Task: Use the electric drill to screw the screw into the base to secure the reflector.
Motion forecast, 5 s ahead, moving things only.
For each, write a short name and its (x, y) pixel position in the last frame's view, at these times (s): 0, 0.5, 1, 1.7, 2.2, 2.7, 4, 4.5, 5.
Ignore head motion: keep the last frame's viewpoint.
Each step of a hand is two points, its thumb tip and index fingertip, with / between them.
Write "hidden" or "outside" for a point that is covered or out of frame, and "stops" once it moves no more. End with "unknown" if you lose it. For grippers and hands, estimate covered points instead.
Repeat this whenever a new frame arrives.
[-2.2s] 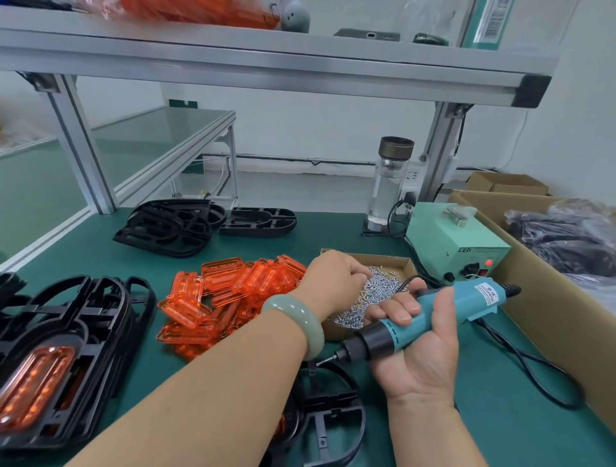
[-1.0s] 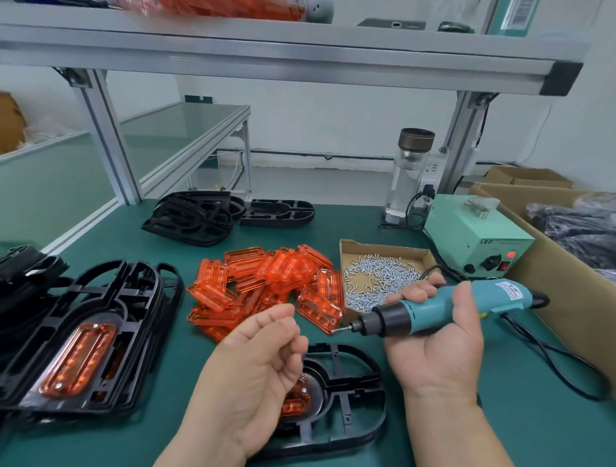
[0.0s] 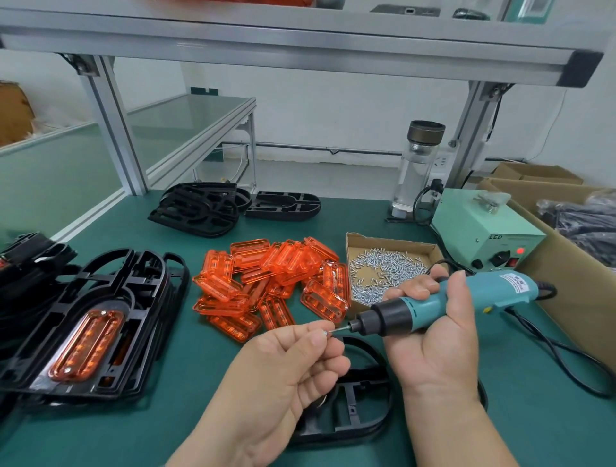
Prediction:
teal electric screwdriver: (443, 302) (441, 303) (443, 303) (448, 311) (449, 302) (408, 300) (385, 288) (377, 283) (334, 257)
black plastic base with orange reflector: (332, 400) (332, 400) (332, 400) (332, 400) (314, 391) (320, 397) (312, 398) stops
small silver screw: (330, 332) (329, 329) (328, 325) (327, 326) (323, 330) (284, 371) (273, 385) (270, 388) (258, 397)
left hand: (326, 338)/(335, 329) (319, 325)/(333, 330) (319, 321)/(326, 324) (300, 331)/(300, 311) (276, 378)/(277, 341) (287, 389)/(293, 346) (286, 388)/(292, 346) (287, 387)/(293, 346) (291, 392)/(289, 358)
right hand: (457, 269)/(442, 272) (451, 268)/(441, 270) (449, 268)/(442, 275) (463, 274)/(449, 279) (459, 259)/(444, 273) (387, 262)/(388, 279) (342, 269)/(349, 269) (331, 270)/(338, 265) (293, 261)/(291, 251)

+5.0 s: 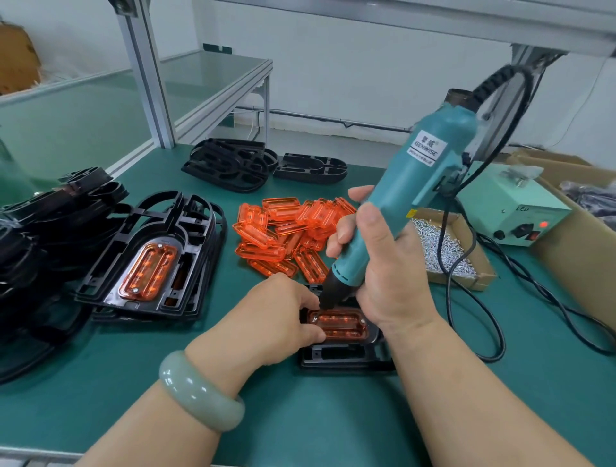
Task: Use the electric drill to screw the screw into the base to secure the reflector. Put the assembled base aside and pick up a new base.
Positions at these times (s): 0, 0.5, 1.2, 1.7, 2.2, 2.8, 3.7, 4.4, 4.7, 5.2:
teal electric screwdriver: (393, 200) (389, 200) (387, 203) (394, 209) (400, 208) (455, 214) (488, 257) (491, 260) (480, 256) (472, 254)
black plastic base with orange reflector: (350, 333) (348, 332) (347, 333) (349, 333) (348, 332) (359, 330) (376, 329) (298, 236) (183, 220) (169, 223)
left hand: (328, 326)/(325, 300) (328, 325)/(322, 301) (329, 322)/(316, 300) (329, 325)/(319, 299) (327, 325)/(319, 295) (329, 324)/(324, 290) (395, 366)/(397, 276) (338, 263)/(300, 204) (231, 219)/(167, 174) (211, 218)/(143, 185)
right hand: (356, 200)/(348, 194) (339, 212)/(339, 200) (327, 222)/(335, 212) (338, 219)/(344, 205) (346, 213)/(351, 204) (451, 171)/(431, 185) (529, 233)/(488, 223) (541, 230)/(491, 222) (530, 232)/(478, 224) (516, 229)/(465, 223)

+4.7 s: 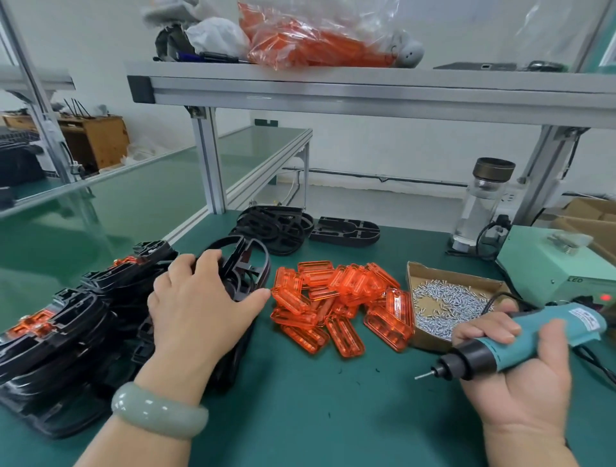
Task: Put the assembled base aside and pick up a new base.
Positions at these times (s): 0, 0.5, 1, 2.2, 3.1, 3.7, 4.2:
teal electric screwdriver: (520, 342) (511, 339) (508, 340) (483, 328) (481, 319) (503, 337) (523, 343)
black plastic base with orange reflector: (226, 284) (213, 285) (212, 287) (183, 300) stops
black plastic base: (345, 231) (345, 231) (345, 231) (356, 225) (352, 241) (364, 242) (371, 361)
left hand: (267, 289)/(217, 249) (250, 286)/(197, 256) (255, 289)/(197, 250) (353, 241)/(346, 228) (339, 252)/(344, 245) (356, 264)/(358, 240) (363, 381)/(379, 354)
right hand: (571, 322)/(515, 304) (555, 317)/(501, 302) (548, 316)/(499, 303) (518, 308)/(473, 295) (518, 307)/(471, 292) (524, 304)/(498, 305) (557, 319)/(523, 312)

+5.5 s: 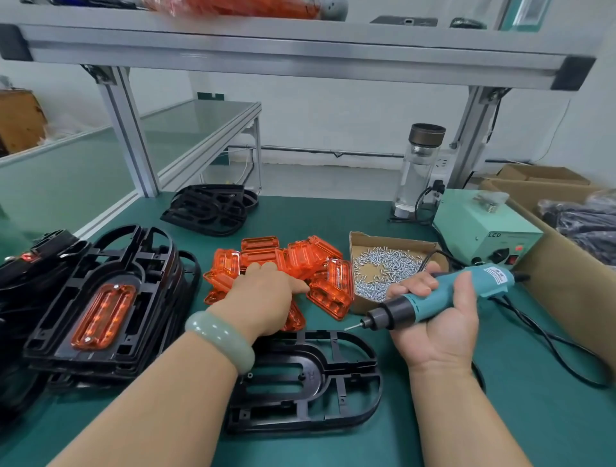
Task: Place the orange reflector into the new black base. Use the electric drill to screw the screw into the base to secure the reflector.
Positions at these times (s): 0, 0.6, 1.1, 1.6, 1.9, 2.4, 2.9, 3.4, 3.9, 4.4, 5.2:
orange reflector: (294, 316) (282, 321) (299, 286) (319, 300) (320, 309) (298, 308) (296, 324) (276, 372) (281, 383) (277, 384) (296, 371)
left hand: (278, 302)/(309, 283) (283, 298)/(295, 299) (304, 301)/(300, 269) (338, 315)/(331, 269) (345, 326)/(330, 291) (282, 280)/(291, 276) (294, 307)/(298, 293) (281, 339)/(277, 352) (289, 351)/(291, 351) (271, 370)/(277, 366) (287, 357)/(292, 357)

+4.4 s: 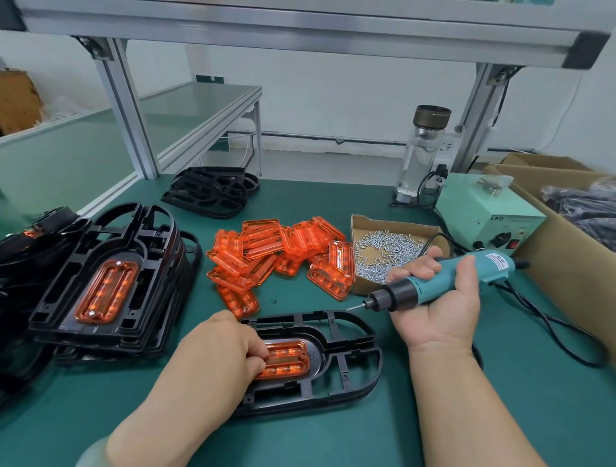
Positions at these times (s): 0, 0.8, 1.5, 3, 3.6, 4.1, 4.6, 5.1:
teal electric screwdriver: (441, 281) (449, 280) (443, 279) (441, 277) (447, 279) (447, 279) (450, 278) (454, 277)
orange reflector: (279, 359) (297, 346) (318, 348) stops
left hand: (273, 346)/(279, 343) (288, 334)/(293, 334) (370, 263)/(385, 247) (391, 216)/(394, 223) (322, 282)/(326, 280) (331, 295)/(343, 296) (335, 293)/(347, 294) (337, 290)/(347, 293)
right hand: (465, 251)/(437, 250) (474, 249)/(445, 248) (466, 247)/(440, 245) (464, 247)/(437, 245) (471, 248)/(447, 251) (476, 245)/(450, 250) (476, 244)/(451, 249) (479, 245)/(457, 249)

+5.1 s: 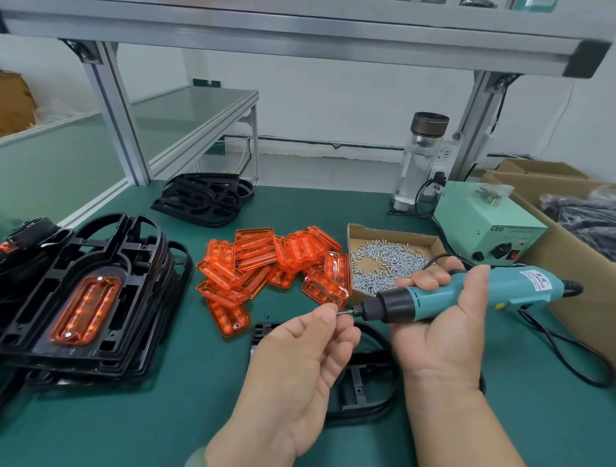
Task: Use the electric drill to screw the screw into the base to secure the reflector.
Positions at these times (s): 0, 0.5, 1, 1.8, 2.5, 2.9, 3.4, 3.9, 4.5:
teal electric screwdriver: (455, 295) (453, 295) (451, 297) (455, 276) (425, 264) (384, 243) (390, 241) (392, 246) (385, 242)
black plastic base: (345, 377) (345, 377) (345, 377) (317, 373) (316, 375) (315, 376) (315, 373) (317, 375) (320, 375)
small silver screw: (338, 313) (339, 312) (337, 316) (334, 361) (316, 364) (305, 369) hidden hidden hidden
left hand: (332, 308)/(343, 312) (335, 301)/(347, 315) (333, 312)/(335, 313) (305, 353)/(318, 347) (303, 352)/(316, 344) (303, 343)/(317, 338) (295, 345)/(313, 344) (304, 344)/(318, 341) (304, 347)/(317, 341)
right hand: (482, 261)/(458, 265) (481, 262)/(454, 267) (476, 260)/(451, 262) (430, 250)/(420, 249) (389, 246)/(385, 245) (332, 247)/(334, 238) (346, 247)/(340, 235) (342, 252)/(346, 246) (330, 260)/(332, 244)

